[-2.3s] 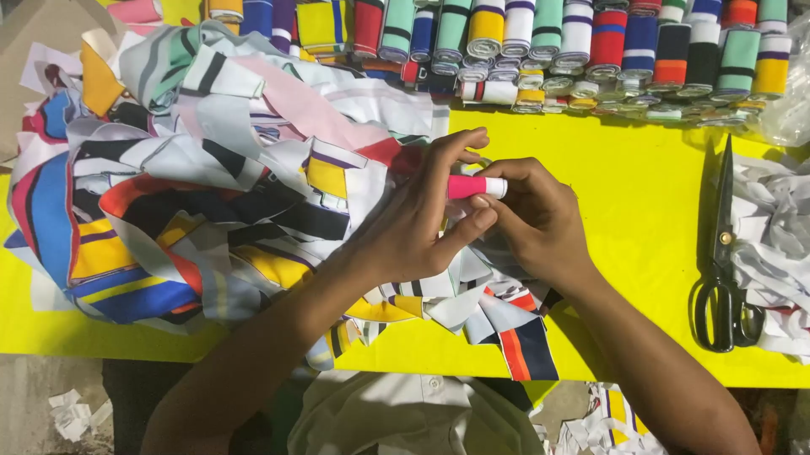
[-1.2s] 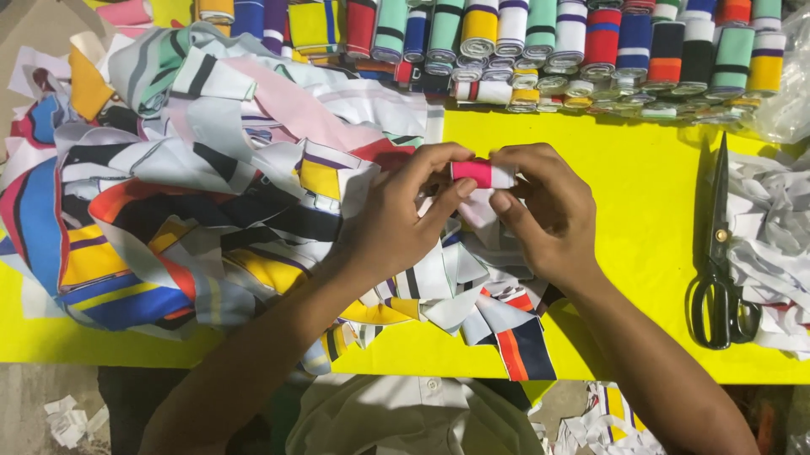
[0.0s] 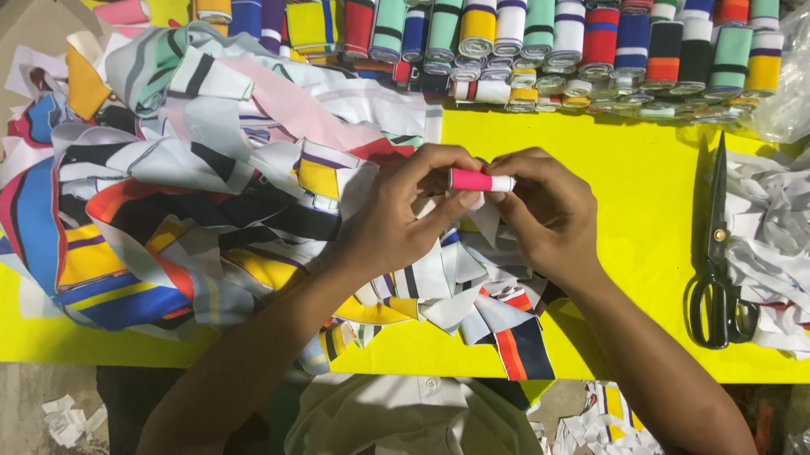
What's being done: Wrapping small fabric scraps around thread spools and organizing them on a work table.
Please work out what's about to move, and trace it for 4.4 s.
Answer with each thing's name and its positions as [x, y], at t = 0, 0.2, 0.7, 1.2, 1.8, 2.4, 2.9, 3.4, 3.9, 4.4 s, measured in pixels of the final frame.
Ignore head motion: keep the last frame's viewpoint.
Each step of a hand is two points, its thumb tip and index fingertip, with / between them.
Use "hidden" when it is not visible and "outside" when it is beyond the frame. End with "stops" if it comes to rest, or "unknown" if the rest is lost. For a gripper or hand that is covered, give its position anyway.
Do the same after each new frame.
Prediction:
left hand: [474, 200]/[480, 164] [474, 196]/[476, 159] [467, 195]/[471, 164] [471, 195]/[472, 162] [482, 204]/[473, 135] [468, 194]/[475, 161] [473, 193]/[472, 152] [464, 193]/[472, 163] [467, 195]/[467, 163] [471, 195]/[461, 147]
right hand: [497, 191]/[494, 167] [492, 194]/[487, 177] [491, 186]/[490, 161] [491, 191]/[487, 165] [484, 194]/[490, 148] [491, 193]/[491, 158] [489, 192]/[494, 150] [487, 189]/[482, 155] [487, 190]/[490, 147] [487, 192]/[486, 148]

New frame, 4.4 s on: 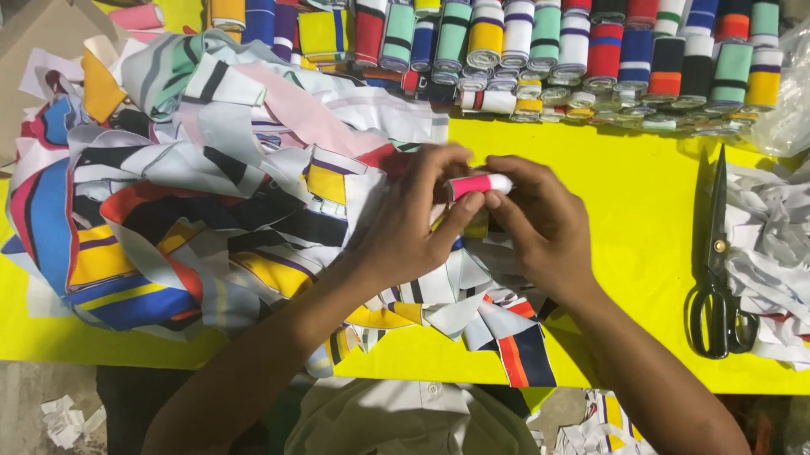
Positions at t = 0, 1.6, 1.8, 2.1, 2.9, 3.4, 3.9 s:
pink and white fabric roll: [480, 186] [416, 33] [419, 39] stops
neon yellow fabric strip: hidden [462, 225] [462, 225] [463, 212] [547, 185] [510, 226] [515, 220]
left hand: [479, 203]/[468, 157] [416, 125]/[413, 112] [414, 130]/[414, 113] [445, 180]/[450, 171] [475, 216]/[473, 187] [461, 247]/[480, 221] [475, 233]/[469, 221]
right hand: [493, 201]/[493, 158] [427, 13]/[430, 28] [443, 40]/[433, 30] [476, 186]/[464, 171] [640, 177]/[624, 171] [568, 232]/[567, 223] [576, 212]/[554, 222]

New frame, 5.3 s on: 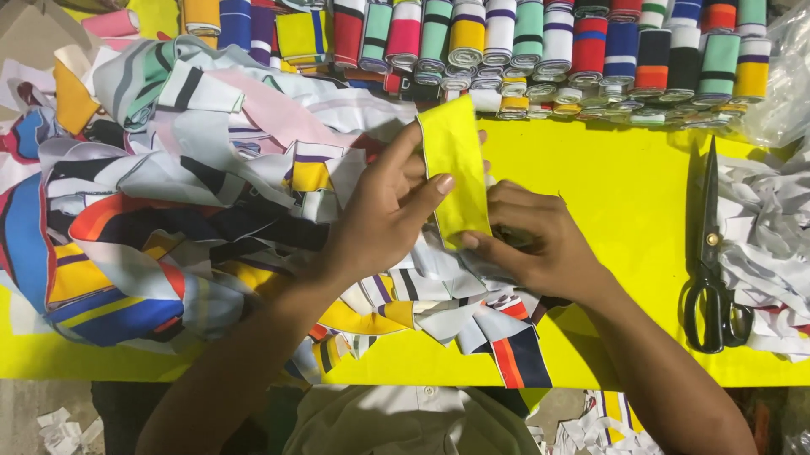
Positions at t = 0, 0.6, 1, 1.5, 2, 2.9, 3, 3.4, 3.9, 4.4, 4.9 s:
neon yellow fabric strip: [454, 173] [483, 202] [485, 188] [491, 187] [479, 197] [472, 201] [475, 200] [478, 194] [473, 191] [476, 192] [478, 186]
left hand: [452, 180]/[447, 134] [433, 210]/[455, 184] [476, 232]/[489, 172] [473, 218]/[483, 183] [452, 199]/[467, 204] [466, 201]/[473, 190] [471, 204]/[477, 189] [468, 198]/[471, 185] [469, 199]/[467, 185] [474, 209]/[471, 184] [464, 200]/[469, 180]
right hand: [463, 239]/[462, 233] [497, 215]/[483, 202] [499, 209]/[485, 190] [491, 206]/[510, 177] [494, 201]/[493, 177] [497, 196]/[484, 184] [502, 196]/[485, 185] [493, 205]/[481, 188] [502, 195]/[488, 187] [500, 198]/[482, 185] [501, 199]/[488, 181]

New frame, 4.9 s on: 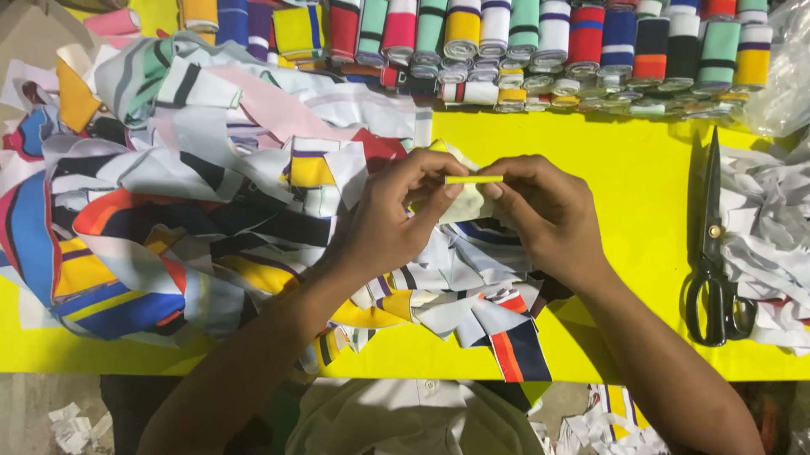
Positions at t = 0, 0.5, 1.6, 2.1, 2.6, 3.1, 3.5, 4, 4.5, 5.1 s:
left hand: [457, 194]/[463, 174] [439, 200]/[458, 182] [460, 200]/[461, 175] [437, 185]/[462, 179] [458, 197]/[461, 171] [460, 200]/[463, 174] [453, 198]/[462, 177] [449, 198]/[457, 178] [461, 203]/[459, 182] [447, 206]/[455, 184]
right hand: [496, 194]/[482, 175] [497, 197]/[484, 181] [490, 198]/[482, 177] [492, 200]/[479, 180] [482, 205]/[478, 162] [484, 200]/[478, 175] [491, 194]/[482, 174] [492, 198]/[479, 178] [482, 200]/[477, 178] [494, 201]/[479, 184]

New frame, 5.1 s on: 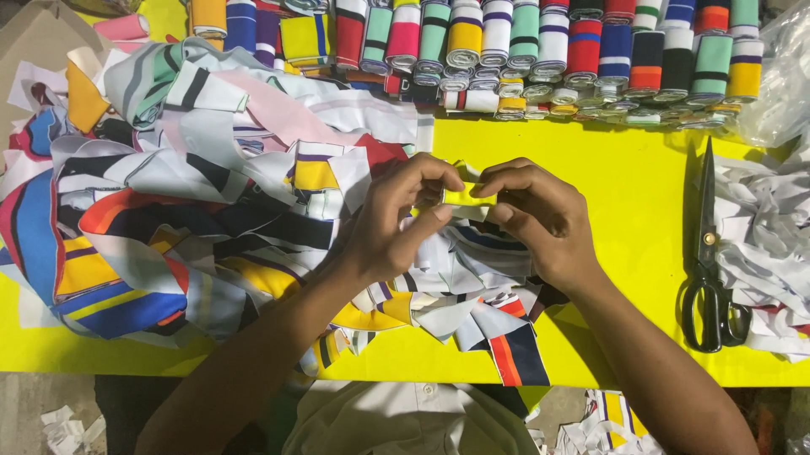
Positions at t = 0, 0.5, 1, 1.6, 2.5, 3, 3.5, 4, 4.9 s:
left hand: [450, 209]/[457, 188] [462, 206]/[464, 178] [453, 198]/[464, 178] [460, 200]/[463, 172] [457, 201]/[467, 181] [464, 214]/[466, 188] [464, 207]/[464, 182] stops
right hand: [495, 205]/[480, 188] [483, 205]/[474, 185] [491, 201]/[479, 179] [486, 200]/[478, 164] [489, 206]/[481, 186] [495, 207]/[485, 173] [488, 207]/[478, 187] [487, 206]/[480, 181] [490, 204]/[480, 168]

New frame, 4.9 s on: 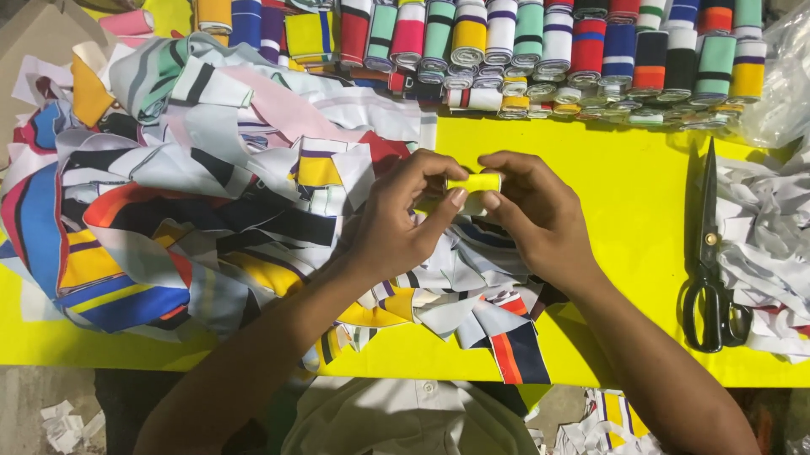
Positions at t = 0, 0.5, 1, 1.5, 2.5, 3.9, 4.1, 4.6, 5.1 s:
right hand: [494, 201]/[484, 166] [484, 207]/[476, 185] [491, 204]/[483, 181] [492, 202]/[485, 163] [496, 204]/[482, 183] [506, 200]/[494, 180] [495, 198]/[486, 168] [496, 204]/[489, 177] [495, 201]/[488, 176]

